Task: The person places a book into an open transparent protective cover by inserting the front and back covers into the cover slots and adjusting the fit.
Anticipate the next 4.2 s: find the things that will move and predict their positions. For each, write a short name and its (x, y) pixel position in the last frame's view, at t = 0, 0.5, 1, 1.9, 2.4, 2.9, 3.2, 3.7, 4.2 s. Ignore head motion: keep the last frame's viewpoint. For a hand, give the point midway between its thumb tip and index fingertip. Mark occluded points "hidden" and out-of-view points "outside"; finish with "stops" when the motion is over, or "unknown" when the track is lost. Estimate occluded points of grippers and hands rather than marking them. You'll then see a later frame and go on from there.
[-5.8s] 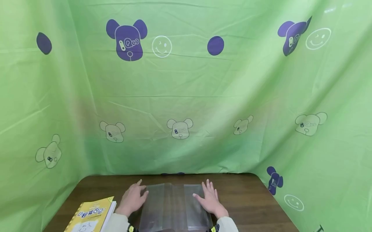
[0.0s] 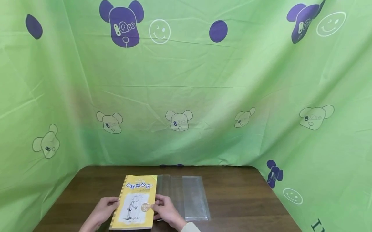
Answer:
yellow paperback book: (136, 202) (154, 197) (168, 194) (186, 192) (190, 193) (190, 196) stops
left hand: (121, 204) (141, 199) (155, 197) (175, 193) (179, 194) (179, 196) (179, 198) (179, 198) (178, 202)
right hand: (152, 204) (171, 198) (185, 195) (202, 194) (206, 197) (206, 199) (205, 200) (205, 199) (206, 197)

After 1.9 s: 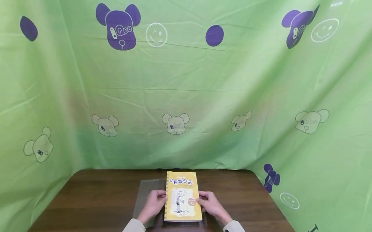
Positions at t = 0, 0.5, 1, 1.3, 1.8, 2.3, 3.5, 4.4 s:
left hand: (171, 197) (175, 199) (175, 200) (175, 202) (175, 203) (174, 207) (156, 204) (157, 206)
right hand: (199, 199) (202, 201) (202, 203) (202, 204) (201, 203) (203, 201) (189, 182) (162, 197)

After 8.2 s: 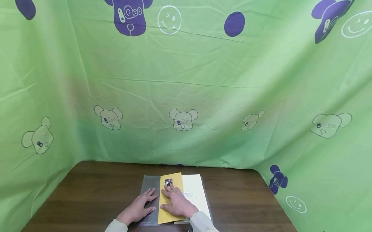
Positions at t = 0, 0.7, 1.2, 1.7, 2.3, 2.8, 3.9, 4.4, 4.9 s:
yellow paperback book: (184, 198) (183, 199) (182, 198) (181, 198) (180, 198) (176, 199) (172, 199) stops
right hand: (163, 201) (165, 198) (173, 193) (175, 193) (173, 193) (168, 194) (168, 198) (171, 200) (169, 203)

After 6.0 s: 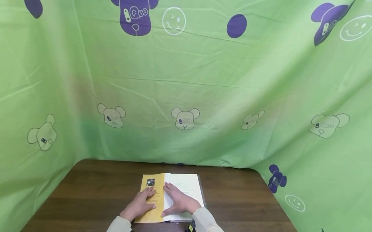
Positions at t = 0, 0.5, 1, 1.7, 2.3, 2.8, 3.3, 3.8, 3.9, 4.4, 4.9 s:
yellow paperback book: (169, 197) (169, 197) (169, 197) (169, 197) (170, 196) (167, 195) (165, 194) (165, 194) (165, 193) (160, 191) (158, 192)
right hand: (166, 202) (183, 196) (197, 194) (199, 198) (200, 184) (183, 178) (179, 179) (176, 179) (175, 179) (175, 175) (176, 176)

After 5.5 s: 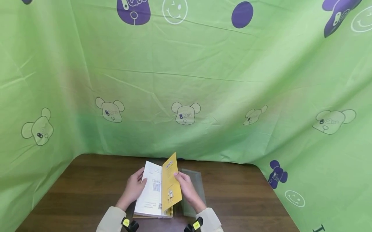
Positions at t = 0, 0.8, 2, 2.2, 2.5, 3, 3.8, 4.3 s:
left hand: (148, 174) (147, 183) (162, 175) (170, 170) (176, 168) (176, 169) (182, 177) (184, 183)
right hand: (176, 173) (179, 175) (178, 176) (178, 176) (179, 175) (188, 189) (199, 206) (198, 206)

